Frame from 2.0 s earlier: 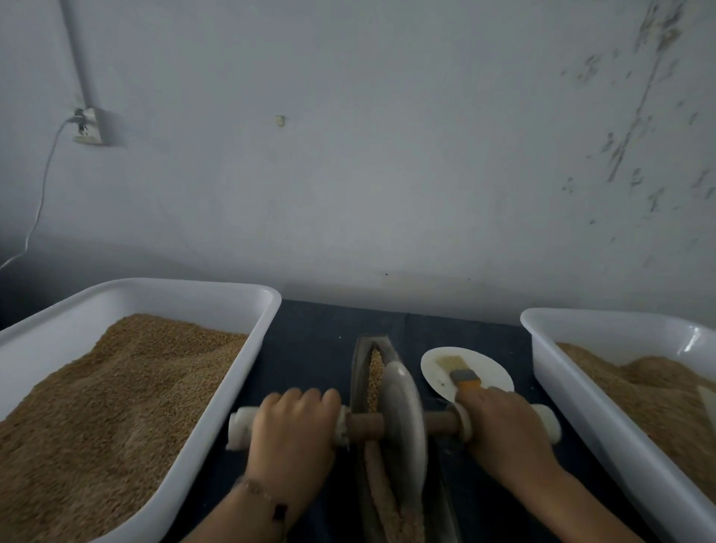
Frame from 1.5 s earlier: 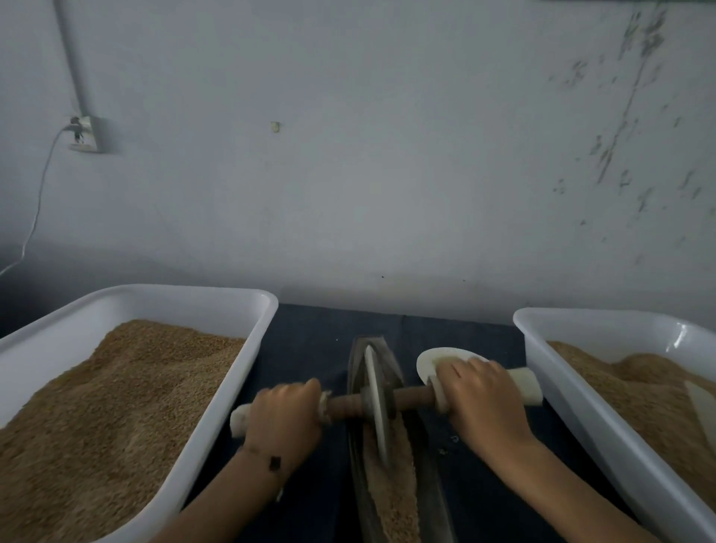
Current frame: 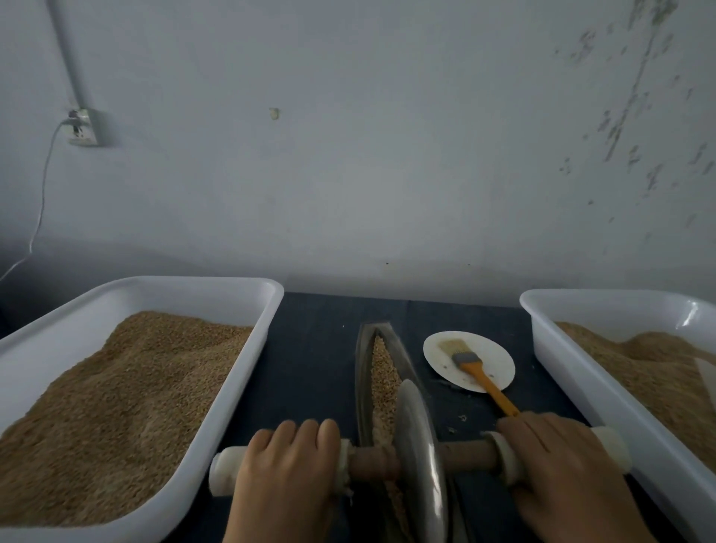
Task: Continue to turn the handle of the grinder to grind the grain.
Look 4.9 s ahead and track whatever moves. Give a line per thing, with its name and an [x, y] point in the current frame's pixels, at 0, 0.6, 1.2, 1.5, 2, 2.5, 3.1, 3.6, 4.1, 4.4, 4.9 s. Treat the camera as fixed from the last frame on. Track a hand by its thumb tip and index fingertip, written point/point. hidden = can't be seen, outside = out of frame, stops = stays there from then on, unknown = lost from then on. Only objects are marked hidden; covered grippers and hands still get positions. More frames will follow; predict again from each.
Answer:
metal grinding wheel with wooden handles: [421, 459] [395, 375] [409, 411] [389, 356] [411, 443] [389, 372] [412, 421] [393, 353] [419, 446] [390, 371] [402, 414]
left hand: [313, 518]/[317, 488] [333, 377]/[326, 367] [346, 438]/[339, 416] [338, 349]/[334, 347] [347, 469]/[331, 448] [333, 370]/[326, 369] [339, 411]/[332, 406] [333, 345]/[328, 345] [328, 496]/[327, 462] [336, 371]/[327, 371] [342, 414]/[332, 405]
right hand: [529, 508]/[498, 448] [444, 383]/[447, 365] [468, 414]/[454, 386] [445, 345]/[441, 344] [512, 475]/[493, 439] [454, 361]/[450, 358] [483, 429]/[472, 411] [457, 349]/[452, 350] [530, 498]/[509, 460] [462, 364]/[457, 357] [489, 430]/[480, 400]

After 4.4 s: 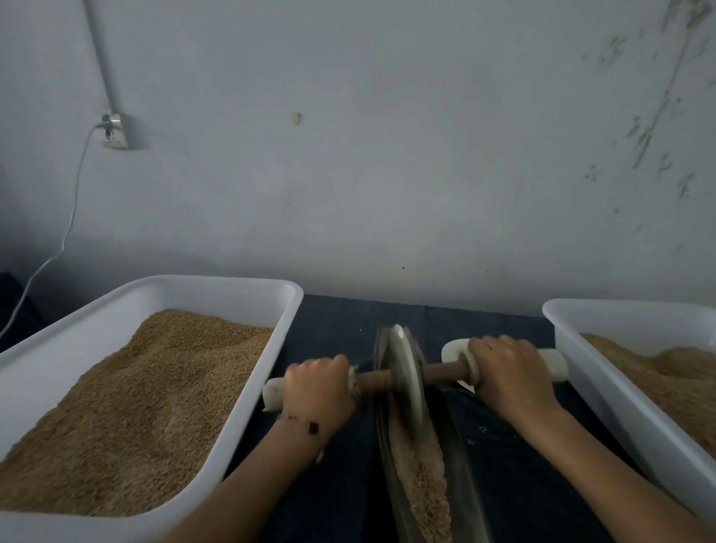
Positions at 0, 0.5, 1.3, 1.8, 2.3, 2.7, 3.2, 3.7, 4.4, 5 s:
metal grinding wheel with wooden handles: [408, 377] [421, 423] [415, 355] [446, 459] [401, 365] [415, 394] [435, 446] [410, 345] [432, 442] [416, 364]
left hand: [354, 376]/[346, 375] [360, 419]/[350, 410] [357, 342]/[351, 339] [332, 487]/[341, 479] [352, 362]/[346, 364] [359, 383]/[353, 380] [358, 459]/[354, 435] [354, 335]/[346, 334] [371, 434]/[364, 430] [366, 350]/[359, 351]
right hand: [483, 374]/[478, 366] [510, 443]/[502, 412] [482, 362]/[478, 360] [507, 454]/[497, 426] [487, 370]/[479, 359] [492, 403]/[482, 385] [514, 443]/[511, 434] [476, 344]/[478, 341] [490, 445]/[494, 440] [462, 369]/[461, 367]

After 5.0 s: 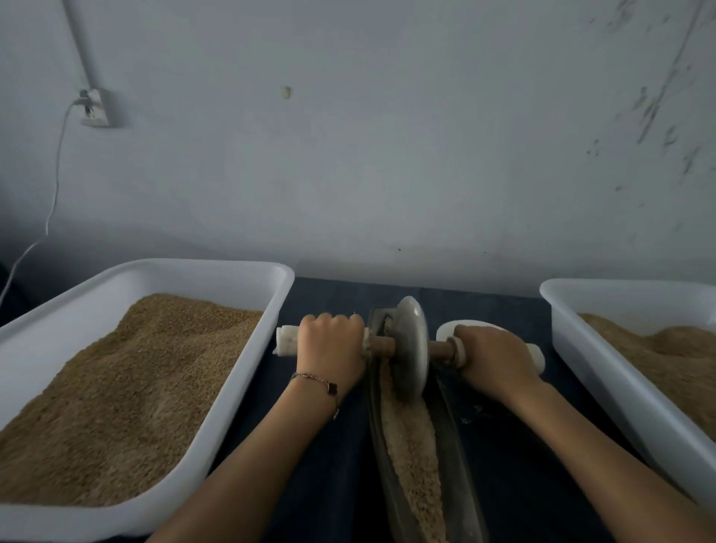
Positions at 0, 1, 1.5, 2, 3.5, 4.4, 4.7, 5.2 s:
metal grinding wheel with wooden handles: [411, 348] [402, 350] [423, 448] [405, 362] [388, 351] [406, 375] [402, 343] [437, 452]
left hand: [359, 335]/[351, 336] [359, 348]/[349, 349] [359, 489]/[349, 458] [359, 351]/[350, 354] [343, 351]/[335, 362] [349, 368]/[341, 370] [350, 334]/[340, 336] [337, 520]/[341, 475]
right hand: [457, 353]/[457, 351] [454, 347]/[456, 343] [508, 443]/[509, 435] [466, 365]/[467, 361] [462, 340]/[461, 333] [476, 372]/[475, 361] [469, 341]/[467, 335] [555, 527]/[528, 466]

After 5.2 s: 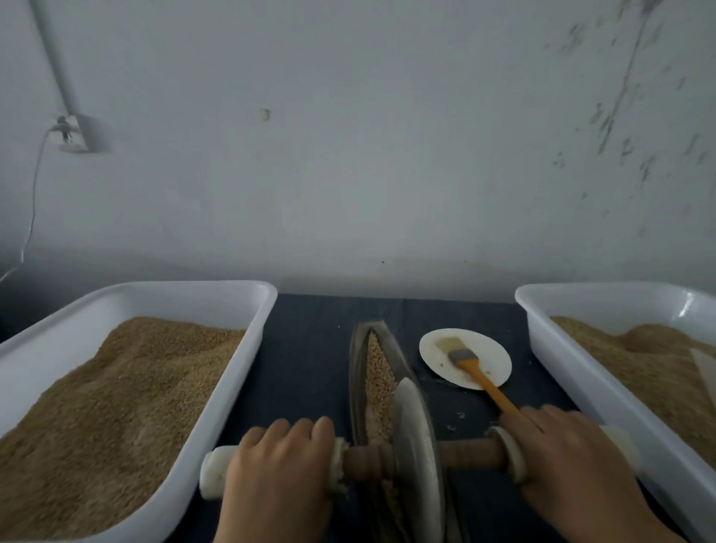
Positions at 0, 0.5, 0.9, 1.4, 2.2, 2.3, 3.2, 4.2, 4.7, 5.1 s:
metal grinding wheel with wooden handles: [417, 459] [381, 353] [395, 387] [407, 442] [401, 413] [409, 445] [385, 377] [384, 354] [424, 470] [388, 378]
left hand: [321, 534]/[324, 488] [329, 346]/[323, 352] [337, 380]/[330, 379] [340, 429]/[328, 432] [339, 410]/[328, 406] [335, 444]/[323, 442] [331, 378]/[319, 378] [331, 348]/[321, 350] [296, 521]/[306, 499] [330, 370]/[321, 375]
right hand: [534, 525]/[505, 466] [455, 351]/[450, 343] [458, 387]/[456, 373] [484, 437]/[477, 422] [494, 422]/[488, 407] [514, 446]/[509, 434] [466, 371]/[465, 366] [453, 351]/[448, 345] [527, 465]/[525, 453] [462, 371]/[461, 364]

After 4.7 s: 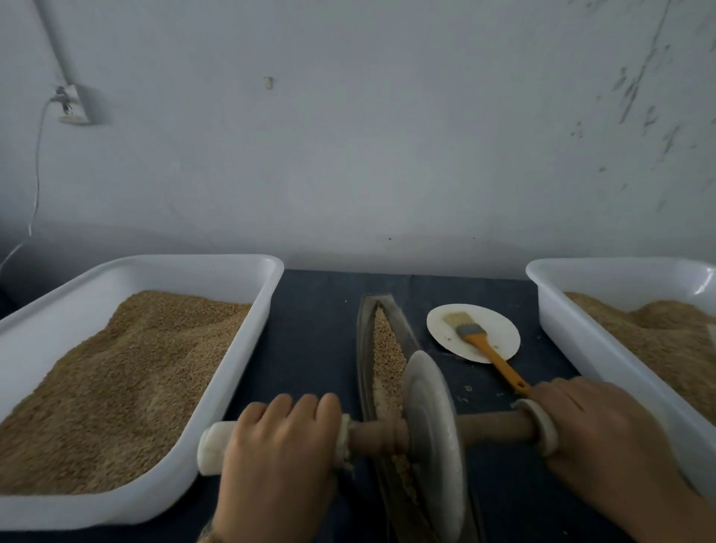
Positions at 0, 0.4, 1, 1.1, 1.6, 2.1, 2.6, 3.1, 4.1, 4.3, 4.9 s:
metal grinding wheel with wooden handles: [433, 437] [396, 350] [421, 418] [432, 437] [395, 344] [422, 412] [402, 365] [404, 387] [406, 353] [421, 396] [392, 361]
left hand: [307, 482]/[317, 461] [338, 342]/[330, 346] [332, 470]/[330, 439] [322, 498]/[322, 461] [342, 341]/[333, 350] [325, 422]/[329, 422] [337, 379]/[326, 382] [339, 391]/[330, 393] [340, 356]/[331, 358] [351, 399]/[342, 390] [325, 371]/[319, 380]
right hand: [535, 435]/[534, 423] [471, 344]/[471, 337] [522, 414]/[525, 409] [542, 440]/[537, 427] [458, 339]/[459, 333] [505, 409]/[503, 394] [476, 363]/[466, 357] [485, 394]/[478, 370] [463, 364]/[457, 357] [482, 403]/[481, 384] [475, 357]/[472, 342]

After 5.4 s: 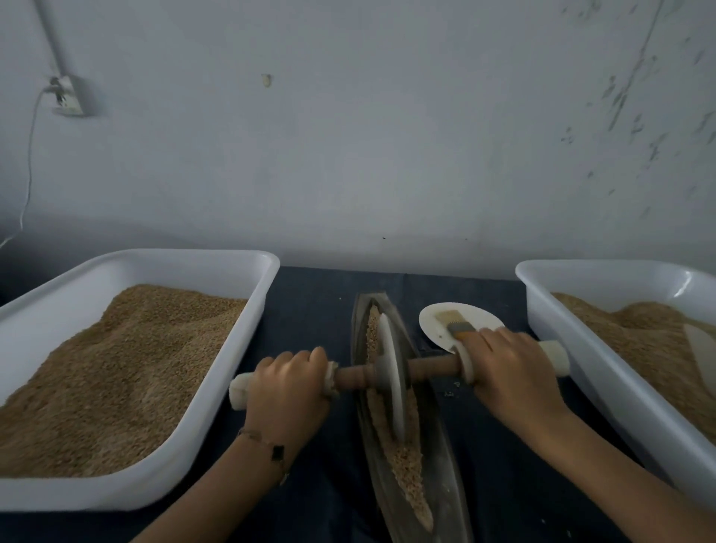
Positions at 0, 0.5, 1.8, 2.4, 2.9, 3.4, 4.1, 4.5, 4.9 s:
metal grinding wheel with wooden handles: [392, 374] [397, 382] [391, 358] [407, 398] [399, 375] [385, 361] [389, 346] [392, 364] [413, 407]
left hand: [323, 398]/[317, 390] [324, 412]/[317, 402] [320, 378]/[319, 370] [316, 428]/[317, 410] [317, 411]/[317, 389] [335, 361]/[323, 364] [349, 342]/[337, 344] [349, 388]/[342, 374] [335, 439]/[337, 420]
right hand: [481, 380]/[472, 358] [479, 381]/[475, 366] [472, 358]/[471, 348] [504, 413]/[502, 399] [481, 382]/[477, 363] [472, 357]/[467, 343] [439, 346]/[442, 337] [457, 372]/[456, 359] [486, 421]/[479, 400]

